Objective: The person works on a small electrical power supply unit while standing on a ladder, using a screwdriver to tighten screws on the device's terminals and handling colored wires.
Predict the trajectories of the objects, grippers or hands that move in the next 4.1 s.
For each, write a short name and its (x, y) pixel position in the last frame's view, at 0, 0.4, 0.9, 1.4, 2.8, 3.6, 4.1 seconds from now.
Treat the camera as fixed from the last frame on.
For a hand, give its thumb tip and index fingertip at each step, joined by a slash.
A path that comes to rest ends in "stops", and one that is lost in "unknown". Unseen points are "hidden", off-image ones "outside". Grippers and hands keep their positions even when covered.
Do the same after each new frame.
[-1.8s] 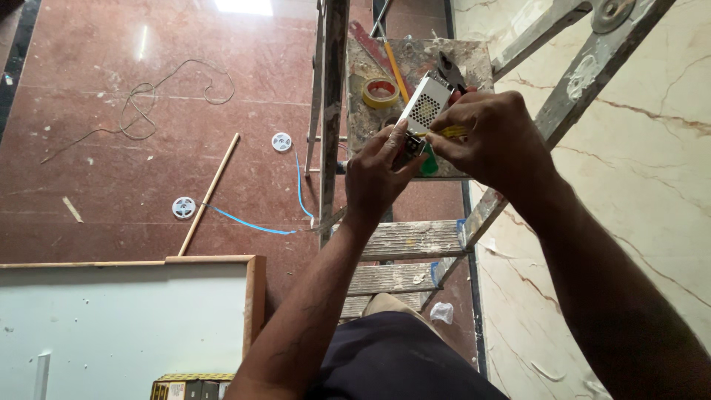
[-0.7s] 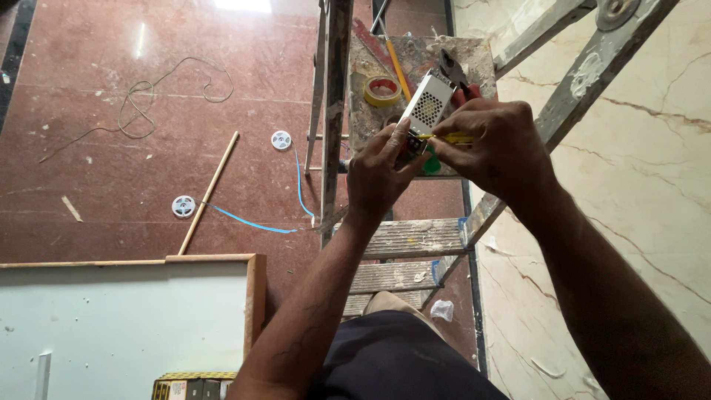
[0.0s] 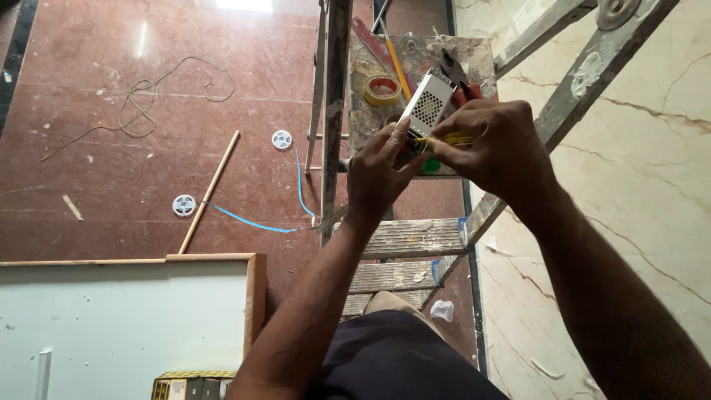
left hand: (430, 156)/(407, 116) (429, 155)/(406, 117) (430, 156)/(407, 117) (429, 157)/(407, 118) (430, 156)/(407, 117) (406, 148)/(395, 119) (408, 147)/(401, 148)

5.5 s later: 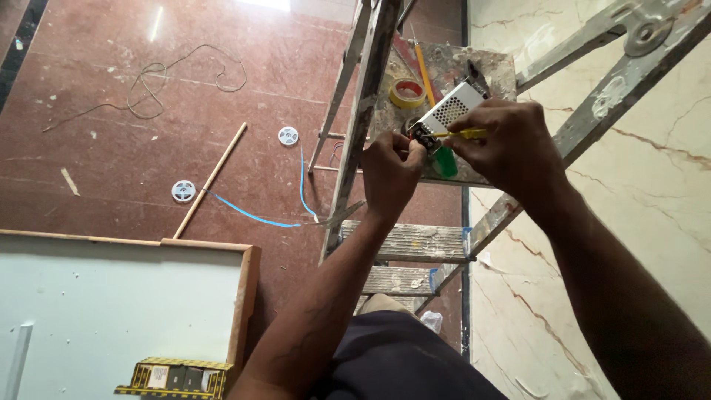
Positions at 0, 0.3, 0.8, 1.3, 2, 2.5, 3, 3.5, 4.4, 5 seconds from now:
yellow screwdriver: (464, 134) (460, 137) (470, 131) (470, 136) (439, 168) (429, 152) (457, 175) (438, 134) (478, 130) (472, 136)
thin red and black wire: (322, 222) (326, 223) (326, 224) (330, 223) (349, 214) (349, 209) (345, 215) (335, 218) (325, 221) (327, 220)
left hand: (416, 142)/(410, 146) (416, 140)/(407, 137) (421, 142)/(419, 133) (419, 143)/(420, 133) (428, 122)/(422, 114) (423, 123)/(417, 115) (419, 142)/(407, 127) (418, 144)/(411, 133) stops
right hand: (446, 138)/(450, 125) (443, 144)/(450, 131) (451, 138)/(455, 126) (450, 140)/(456, 126) (433, 164)/(439, 176) (417, 135)/(421, 167) (441, 169)/(442, 168) (428, 138)/(425, 130) (459, 142)/(471, 126) (452, 144)/(454, 124)

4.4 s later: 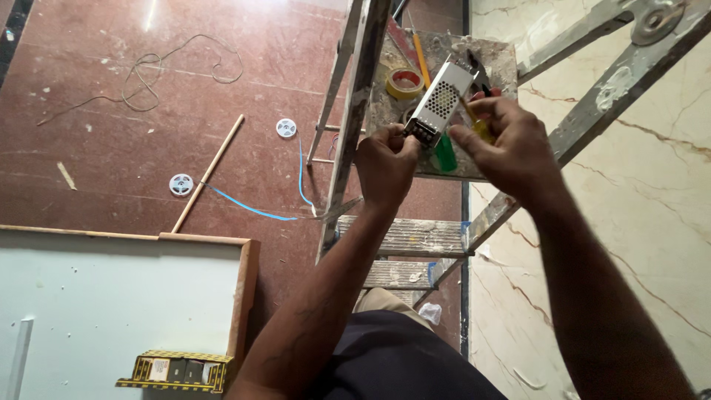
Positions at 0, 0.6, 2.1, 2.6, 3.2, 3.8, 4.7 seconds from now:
perforated metal power supply: (440, 101) (441, 99) (448, 96) (454, 97) (453, 97) (452, 98) (438, 105)
yellow screwdriver: (478, 122) (471, 128) (473, 127) (479, 129) (478, 125) (474, 127) (447, 113)
left hand: (411, 137)/(407, 128) (416, 134)/(410, 129) (421, 129)/(415, 117) stops
right hand: (458, 135)/(471, 118) (451, 136)/(453, 115) (457, 135)/(462, 116) (464, 136)/(469, 118) (460, 134)/(465, 115) (454, 138)/(457, 116) (452, 127)/(453, 108)

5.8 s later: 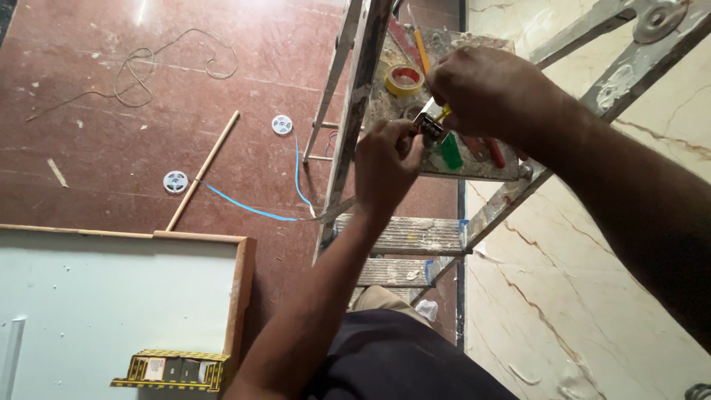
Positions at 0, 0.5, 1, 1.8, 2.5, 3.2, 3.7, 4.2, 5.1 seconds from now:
left hand: (419, 137)/(413, 130) (421, 134)/(413, 141) (424, 136)/(421, 132) (423, 130)/(420, 139) (427, 131)/(423, 133) stops
right hand: (445, 122)/(450, 105) (453, 115)/(461, 110) (449, 118)/(455, 109) (457, 114)/(459, 106) (457, 111)/(458, 103) (451, 112)/(453, 106) (464, 108)/(468, 92) (451, 103)/(461, 93) (453, 109)/(458, 99)

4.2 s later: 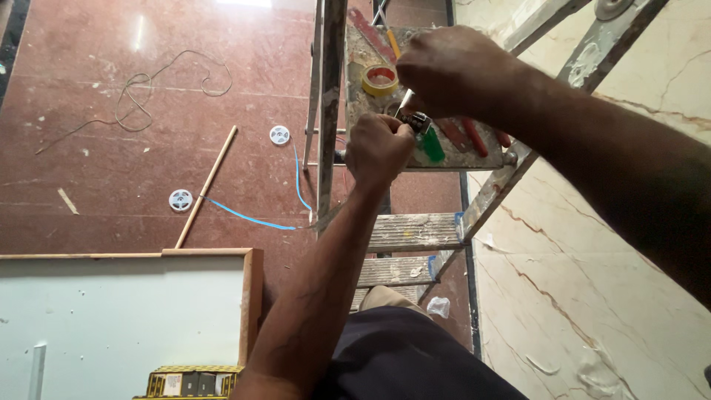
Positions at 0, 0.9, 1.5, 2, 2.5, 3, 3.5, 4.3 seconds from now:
perforated metal power supply: (409, 109) (406, 110) (408, 108) (410, 104) (409, 89) (407, 88) (403, 93) (404, 83)
left hand: (402, 133)/(406, 134) (403, 130)/(401, 133) (439, 133)/(400, 118) (434, 126)/(399, 126) (432, 128)/(395, 124) (431, 131)/(395, 126) (429, 129)/(393, 124) (429, 132)/(389, 127)
right hand: (420, 101)/(430, 91) (424, 106)/(428, 96) (423, 101)/(432, 90) (431, 102)/(440, 93) (429, 104)/(438, 101) (417, 111)/(435, 112) (422, 107)/(427, 101) (427, 107)/(435, 111)

